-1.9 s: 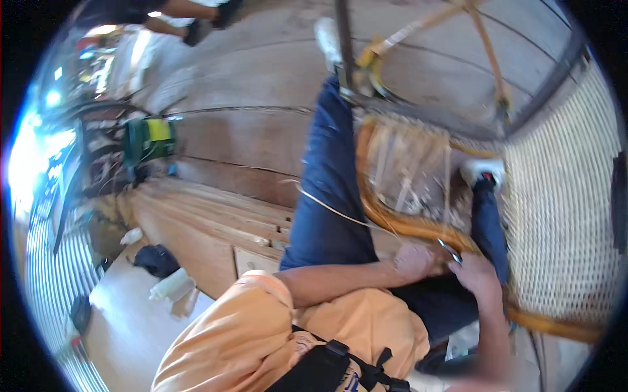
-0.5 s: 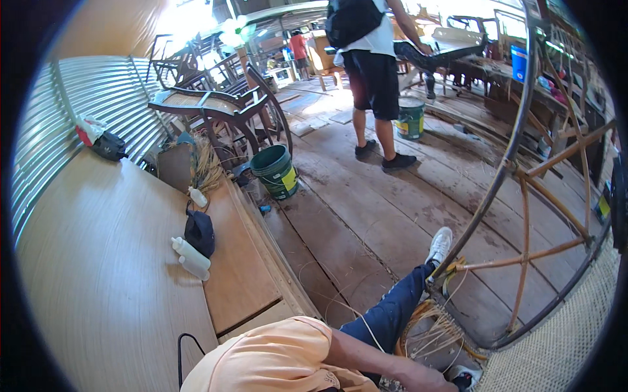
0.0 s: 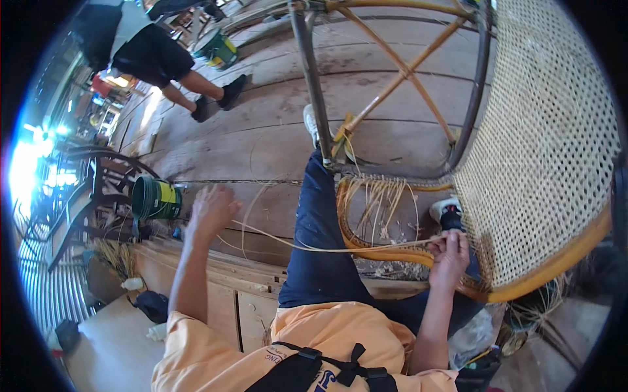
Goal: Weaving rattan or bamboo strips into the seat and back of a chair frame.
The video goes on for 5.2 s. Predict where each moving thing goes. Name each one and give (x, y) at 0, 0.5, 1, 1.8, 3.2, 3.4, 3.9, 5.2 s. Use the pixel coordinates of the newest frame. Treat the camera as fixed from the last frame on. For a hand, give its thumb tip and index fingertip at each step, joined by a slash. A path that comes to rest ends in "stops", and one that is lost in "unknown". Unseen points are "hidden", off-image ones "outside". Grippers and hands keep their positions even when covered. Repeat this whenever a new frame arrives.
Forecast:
thin folded rattan strip: (334, 250) (349, 241) (362, 235) (351, 263) (372, 279) (371, 277) (361, 270) (341, 266)
thin glue applicator stick: hidden hidden hidden hidden (511, 301) (499, 302) (500, 299) (464, 267)
left hand: (247, 205)/(242, 203) (441, 249)/(443, 238) (438, 263)/(442, 254) (434, 257)/(432, 255) (435, 292)/(432, 291) (431, 282)/(430, 282) (423, 272)/(421, 272) (431, 241)/(428, 245)
right hand: (454, 233)/(452, 231) (461, 243)/(463, 236) (461, 253)/(462, 248) (456, 254)/(456, 247) (487, 313)/(490, 309) (501, 305)/(501, 304) (504, 304)/(503, 303) (477, 285)/(476, 283)

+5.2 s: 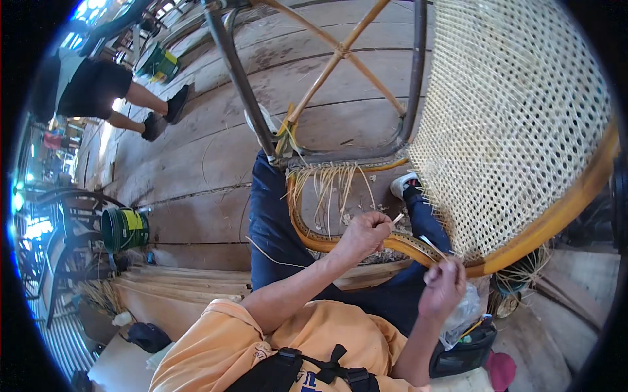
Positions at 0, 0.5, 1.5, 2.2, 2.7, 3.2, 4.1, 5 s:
thin folded rattan strip: (299, 266) (285, 265) (286, 264) (285, 264) (286, 262) (285, 261) (282, 259) (279, 115)
thin glue applicator stick: (434, 247) (406, 219) (408, 217) (409, 215) (404, 218) (407, 218) (404, 219) hidden
left hand: (392, 224)/(390, 229) (383, 215)/(383, 220) stops
right hand: (453, 263)/(451, 262) (426, 227)/(423, 224) (426, 231)/(426, 225) (423, 231)/(423, 224) (419, 233)/(420, 226) (424, 232)/(421, 227) (419, 231)/(417, 226) (489, 273)/(494, 269)

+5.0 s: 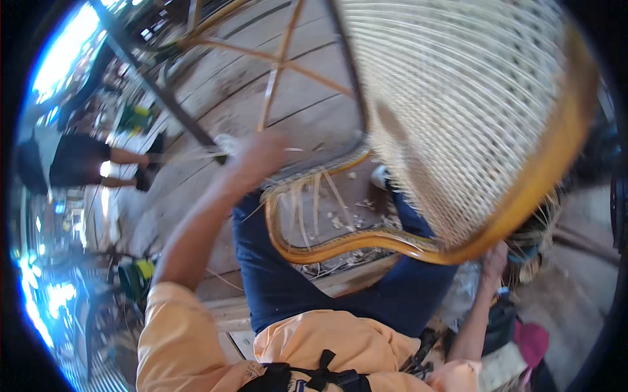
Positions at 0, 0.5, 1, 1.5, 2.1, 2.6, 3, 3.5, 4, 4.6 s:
thin folded rattan strip: (221, 152) (273, 149) (277, 155) (279, 153) (281, 142) (285, 146) (286, 175) (321, 190) (272, 224) (272, 233)
left hand: (273, 149)/(271, 148) (317, 164)/(318, 163) (316, 167)/(317, 165) (318, 167)/(318, 165) (320, 166)/(317, 166) (319, 170)/(318, 170) (314, 168)/(313, 168) (318, 173)/(314, 174) (325, 173)/(325, 176) (337, 183)/(341, 186)
right hand: (491, 240)/(495, 235) (492, 272)/(494, 266) (484, 268)/(481, 265) (483, 270)/(480, 267) (501, 293)/(502, 288) (488, 305)/(489, 301) (460, 302)/(463, 295) (469, 308)/(469, 303) (443, 269)/(448, 270) (335, 162)/(334, 162)

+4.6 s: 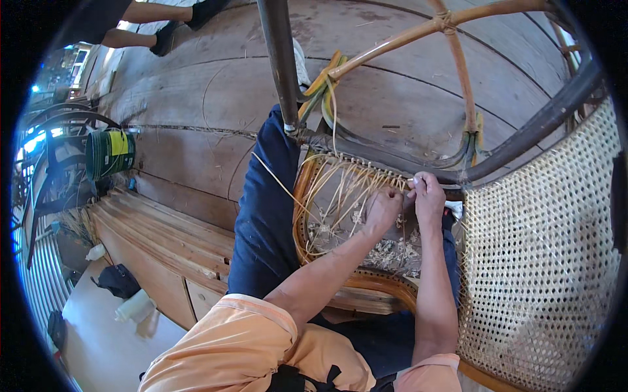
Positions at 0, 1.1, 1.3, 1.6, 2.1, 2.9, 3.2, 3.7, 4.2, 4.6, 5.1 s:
thin folded rattan strip: (294, 199) (289, 201) (290, 198) (295, 192) (289, 183) (390, 231) (401, 236) (408, 244) (405, 244) (397, 235) (397, 235)
black metal cutters: (358, 391) (358, 391) (358, 391) (358, 391) (358, 391) (371, 387) (377, 385) (410, 311) (409, 305) hidden hidden
left hand: (399, 194)/(398, 198) (401, 197)/(399, 199) (401, 198)/(399, 200) (399, 197)/(398, 198) (376, 212)/(368, 210) (381, 283)/(378, 278) (391, 292)/(387, 288) (397, 297)/(401, 301) (392, 305)/(390, 309) (306, 278)/(312, 270) (203, 309)/(203, 305)
right hand: (419, 180)/(416, 177) (410, 181)/(410, 176) (410, 182)/(411, 177) (409, 184)/(413, 178) (411, 375)/(415, 370) (344, 379)/(351, 374) (377, 390)/(386, 377) (404, 320)/(419, 322) (403, 320)/(417, 318) (363, 360)/(363, 356) (266, 317)/(276, 312)

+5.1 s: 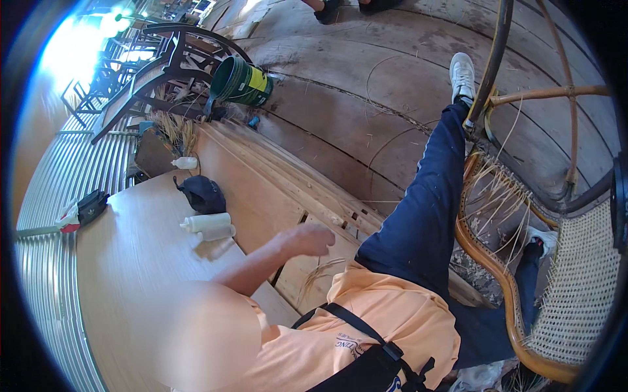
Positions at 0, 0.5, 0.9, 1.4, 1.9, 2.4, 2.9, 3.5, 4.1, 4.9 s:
long thin rattan strip: hidden (402, 252) (470, 329) (475, 342) (479, 353) (485, 353) (487, 337) (488, 321) (460, 299) (470, 314)
dark-handled knife: hidden hidden hidden (420, 381) (426, 371) outside (486, 382) (466, 351) (475, 361) (474, 351)
left hand: (332, 244)/(331, 241) (455, 314)/(455, 306) (451, 312)/(446, 305) (478, 282)/(471, 285) (465, 333)/(462, 329) (476, 347)/(476, 339) (474, 328)/(473, 322) (466, 307)/(464, 303) (397, 235)/(387, 235) (450, 299)/(443, 298)
right hand: (460, 247)/(457, 251) (476, 321)/(485, 308) (485, 347)/(493, 345) outside (431, 366)/(425, 374) outside (505, 363)/(508, 355) (480, 325)/(479, 318) (486, 338)/(488, 331) (479, 333)/(480, 327)

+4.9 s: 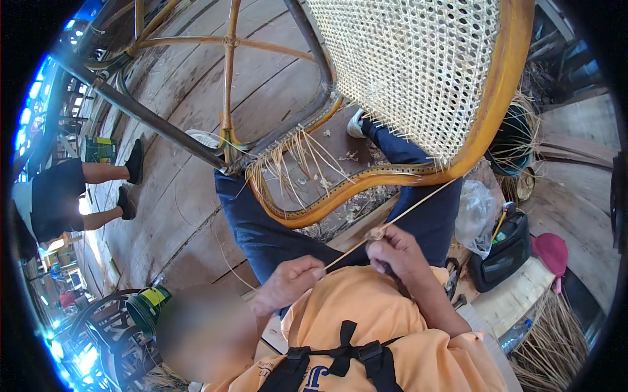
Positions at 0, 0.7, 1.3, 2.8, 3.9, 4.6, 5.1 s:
long thin rattan strip: (348, 253) (305, 255) (319, 240) (304, 223) (333, 203) (300, 224) (335, 215)
dark-handled knife: (386, 261) (466, 232) (340, 266) (330, 244) (355, 252) (349, 230) (344, 239)
left hand: (320, 273)/(323, 275) (211, 292)/(212, 296) (308, 263)/(321, 268) (292, 250)/(301, 245) (326, 222)/(335, 222) (336, 234)/(336, 234) (331, 230)/(334, 237)
right hand: (373, 247)/(370, 242) (469, 205)/(464, 201) (329, 251)/(328, 243) (334, 236)/(333, 207) (363, 205)/(349, 206) (355, 231)/(352, 210) (356, 236)/(353, 219)

